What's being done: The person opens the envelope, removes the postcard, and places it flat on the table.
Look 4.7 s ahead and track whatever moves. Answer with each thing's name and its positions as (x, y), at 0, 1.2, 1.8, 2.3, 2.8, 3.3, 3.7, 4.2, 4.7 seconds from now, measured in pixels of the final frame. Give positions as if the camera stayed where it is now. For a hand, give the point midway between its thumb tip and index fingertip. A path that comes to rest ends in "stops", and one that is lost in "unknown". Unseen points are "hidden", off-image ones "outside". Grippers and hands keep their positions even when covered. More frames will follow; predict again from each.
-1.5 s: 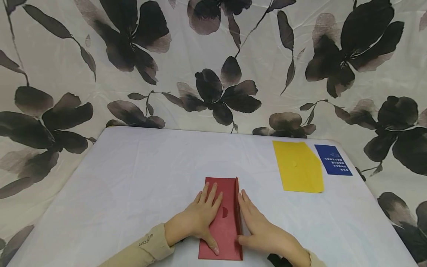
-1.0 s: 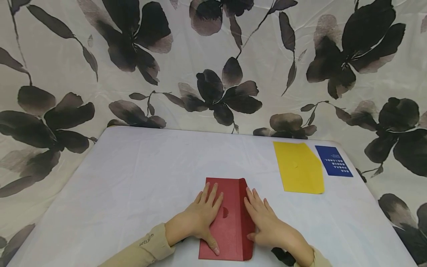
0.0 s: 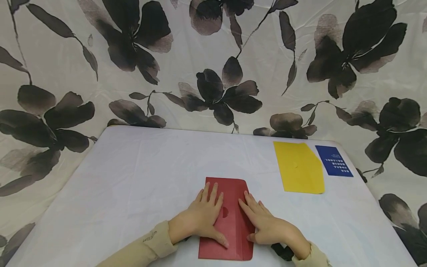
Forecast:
left hand: (220, 216) (227, 207) (232, 209) (231, 211) (232, 208) (230, 210) (232, 211) stops

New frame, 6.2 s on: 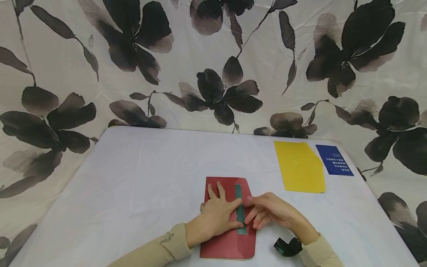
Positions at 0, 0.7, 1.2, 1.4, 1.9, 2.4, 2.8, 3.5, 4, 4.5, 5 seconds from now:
green postcard with white text: (240, 210) (241, 209) (239, 212) (240, 212) (241, 214) (240, 215) (240, 215) (241, 215) (243, 215) (246, 215) (249, 215)
right hand: (238, 203) (237, 207) (238, 213) (238, 213) (241, 215) (240, 214) (239, 208) (241, 213) (248, 213) (252, 214) (256, 215)

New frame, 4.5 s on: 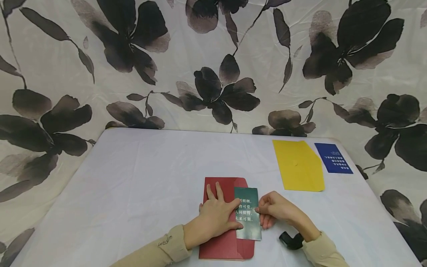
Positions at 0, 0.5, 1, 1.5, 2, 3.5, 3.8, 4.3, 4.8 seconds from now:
green postcard with white text: (245, 213) (248, 213) (253, 212) (262, 213) (268, 213) (275, 213) (275, 213) (275, 214) (280, 222)
left hand: (233, 214) (233, 213) (232, 209) (233, 210) (233, 210) (232, 210) (229, 210) (224, 223) (229, 228)
right hand: (251, 211) (255, 212) (260, 212) (268, 212) (274, 212) (279, 203) (267, 198) (256, 214) (261, 222)

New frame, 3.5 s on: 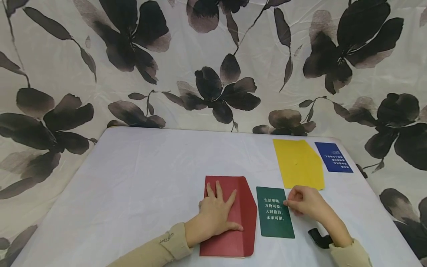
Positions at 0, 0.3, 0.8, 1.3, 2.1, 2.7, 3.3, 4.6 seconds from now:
red envelope: (224, 214) (224, 214) (224, 214) (228, 219) (246, 230) (255, 233) (258, 234) (278, 235)
green postcard with white text: (275, 211) (275, 212) (275, 212) (280, 220) (300, 230) (313, 233) (317, 234) (336, 233)
left hand: (232, 208) (229, 208) (224, 221) (229, 226) (244, 239) (251, 241) (245, 240) (262, 244)
right hand: (279, 202) (267, 197) (256, 213) (261, 220) (282, 231) (294, 234) (297, 232) (314, 232)

